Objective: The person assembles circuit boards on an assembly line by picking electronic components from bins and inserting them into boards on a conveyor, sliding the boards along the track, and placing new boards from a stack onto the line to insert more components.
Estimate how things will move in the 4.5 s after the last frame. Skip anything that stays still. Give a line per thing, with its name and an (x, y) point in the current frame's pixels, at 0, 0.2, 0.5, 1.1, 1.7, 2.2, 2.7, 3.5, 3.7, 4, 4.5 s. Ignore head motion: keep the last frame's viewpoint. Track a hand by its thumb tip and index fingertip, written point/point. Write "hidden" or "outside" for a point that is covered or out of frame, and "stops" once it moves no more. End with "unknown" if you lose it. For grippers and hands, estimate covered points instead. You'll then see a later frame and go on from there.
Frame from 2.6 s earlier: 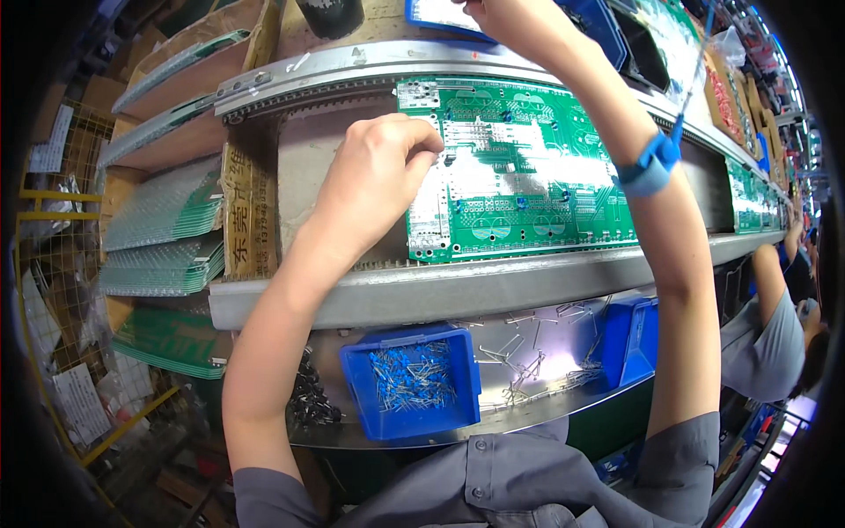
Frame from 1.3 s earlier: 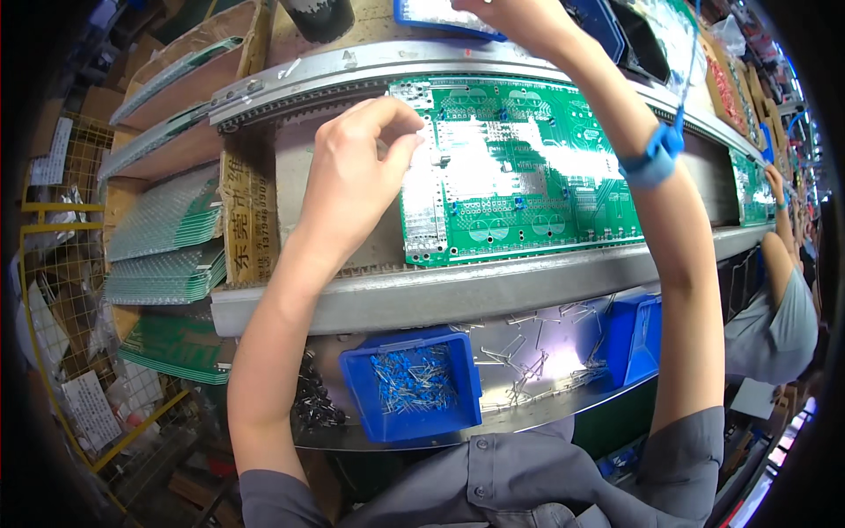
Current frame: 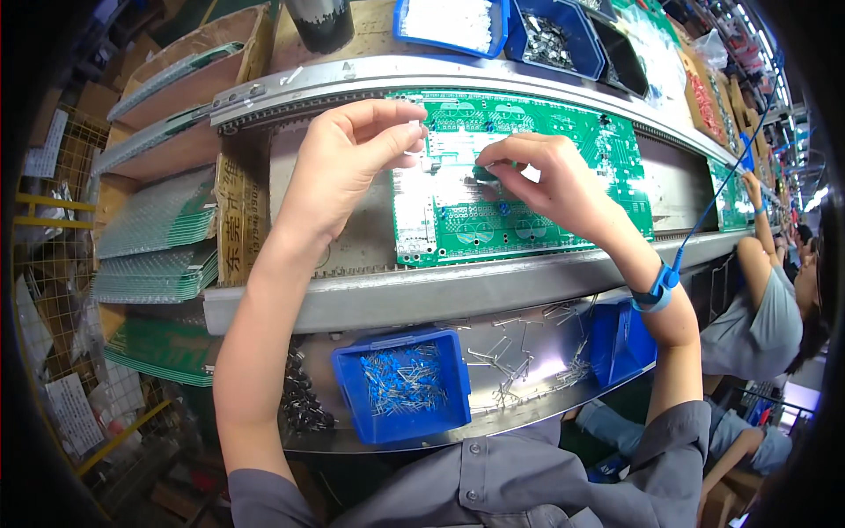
green circuit board: (528, 176) (528, 176) (528, 176) (528, 176) (528, 176) (528, 176) (526, 177) (524, 181) (524, 181) (524, 182) (555, 179)
small white connector: (481, 165) (480, 168) (470, 164) (444, 178) (439, 173) hidden hidden hidden hidden hidden hidden
left hand: (419, 129)/(422, 115) (421, 135)/(423, 124) (417, 138)/(420, 125) (414, 139)/(412, 128) (412, 141)/(409, 130) (413, 154)/(413, 142) (417, 174)/(421, 165) (411, 175)/(416, 167) (414, 175)/(418, 166) (415, 175)/(419, 167) (358, 118)/(359, 111)
right hand: (496, 170)/(483, 160) (487, 176)/(472, 162) (475, 174)/(467, 160) (455, 183)/(446, 173) (454, 181)/(445, 172) (481, 200)/(460, 185) (517, 281)/(500, 249) (508, 283)/(497, 255) (508, 282)/(497, 256) (479, 285)/(454, 255) (449, 270)/(426, 244)

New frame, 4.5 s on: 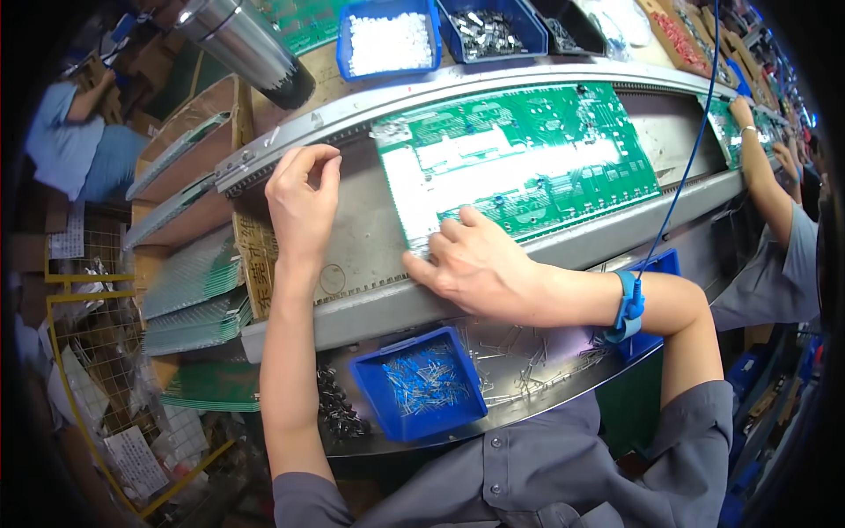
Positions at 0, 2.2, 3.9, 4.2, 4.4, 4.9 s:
green circuit board: (528, 162) (647, 135) stops
green circuit board: (214, 385) (223, 388) (158, 403) (40, 309) (385, 135) (401, 185)
left hand: (332, 159)/(331, 153) (215, 375)/(210, 391) (172, 423)/(151, 415) (166, 419)/(133, 395) (296, 320)/(301, 276) (346, 276)/(369, 242)

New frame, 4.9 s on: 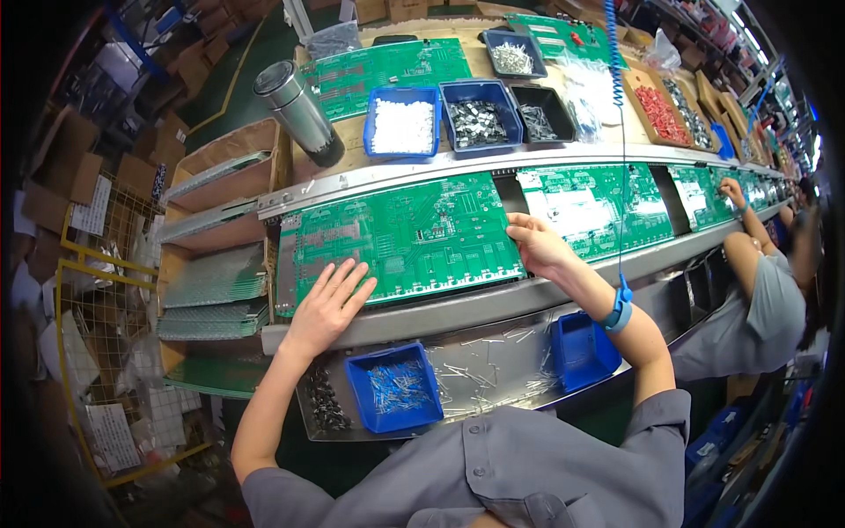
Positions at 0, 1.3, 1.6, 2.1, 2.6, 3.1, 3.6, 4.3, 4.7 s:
green circuit board: (400, 240) (427, 240) (444, 239) (454, 241) stops
left hand: (351, 302)/(371, 279) (330, 275)/(323, 255) (352, 270)/(344, 253) (363, 264)/(349, 240) (478, 383)/(483, 371) (473, 369)/(474, 366) (421, 268)/(421, 263) (365, 244)/(369, 239) (352, 229)/(357, 224)
right hand: (502, 228)/(493, 222) (496, 362)/(495, 335) (469, 378)/(469, 342) (475, 369)/(478, 363) (540, 316)/(535, 308) (448, 209)/(440, 205) (388, 196)/(385, 192) (392, 204)/(386, 197) (411, 226)/(397, 213)

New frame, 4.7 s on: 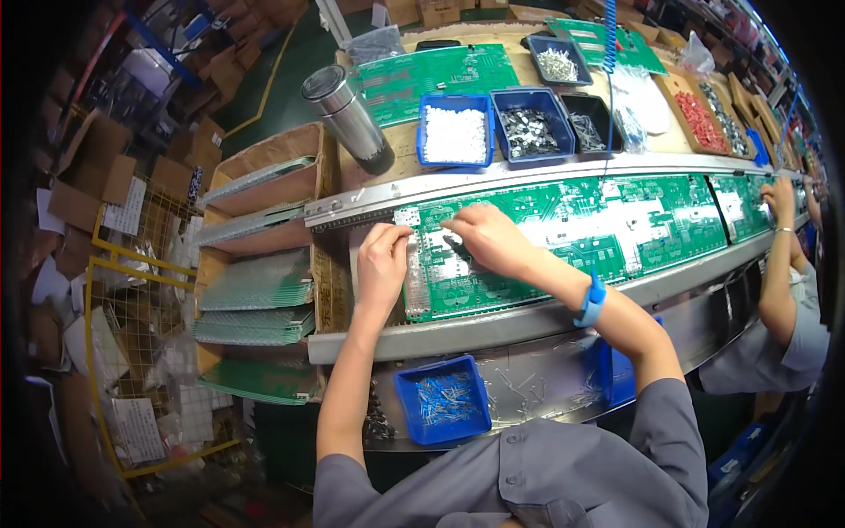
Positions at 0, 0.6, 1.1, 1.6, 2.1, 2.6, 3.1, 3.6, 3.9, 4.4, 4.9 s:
left hand: (405, 237)/(410, 232) (420, 210)/(423, 206) (413, 213)/(415, 206) (416, 220)/(419, 211) (460, 276)/(467, 264) (506, 391)/(504, 390) (518, 384)/(520, 379) (527, 398)/(529, 394) (520, 399)/(526, 393) (425, 263)/(431, 256) (425, 239)/(431, 235)
right hand: (465, 235)/(451, 222) (472, 271)/(472, 267) (468, 268)/(468, 263) (470, 271)/(469, 266) (516, 244)/(505, 236) (515, 244)/(504, 240) (444, 236)/(442, 233) (447, 234)/(442, 233) (445, 238)/(437, 234) (490, 307)/(481, 294) (515, 399)/(514, 394)

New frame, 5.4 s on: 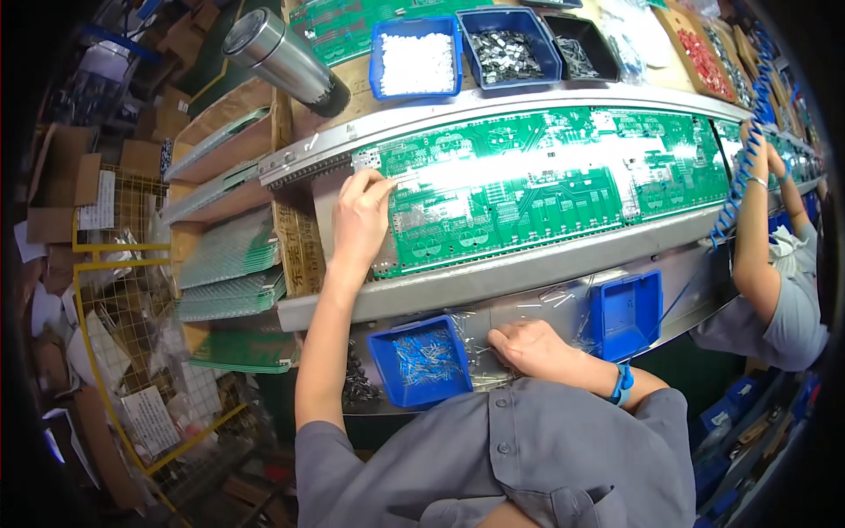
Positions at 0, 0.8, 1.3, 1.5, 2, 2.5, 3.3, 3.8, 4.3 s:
left hand: (389, 190)/(393, 181) (492, 347)/(494, 340) (496, 350)/(491, 350) (497, 351)/(493, 353) (494, 347)/(504, 340) (389, 241)/(396, 236) (399, 220)/(404, 212) (386, 223)/(390, 210) (435, 277)/(440, 261)
right hand: (503, 350)/(503, 345) (433, 189)/(424, 187) (421, 190)/(408, 182) (423, 196)/(406, 184) (481, 232)/(466, 214) (529, 344)/(523, 338) (510, 341)/(506, 335) (532, 335)/(524, 324) (530, 292)/(520, 284)

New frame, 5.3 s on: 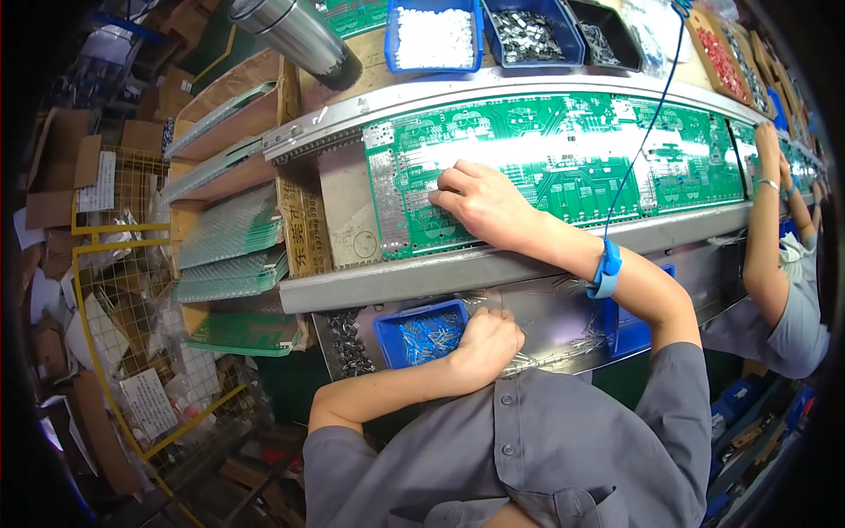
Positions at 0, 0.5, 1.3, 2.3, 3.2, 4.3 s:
left hand: (498, 342)/(497, 338) (490, 314)/(487, 306) (409, 210)/(405, 208) (428, 231)/(428, 219) (374, 223)/(380, 215) (343, 193)/(344, 178)
right hand: (451, 209)/(432, 196) (544, 286)/(531, 271) (533, 338)/(531, 334) (533, 329)/(525, 318) (737, 445)/(637, 469) (784, 415)/(729, 428)

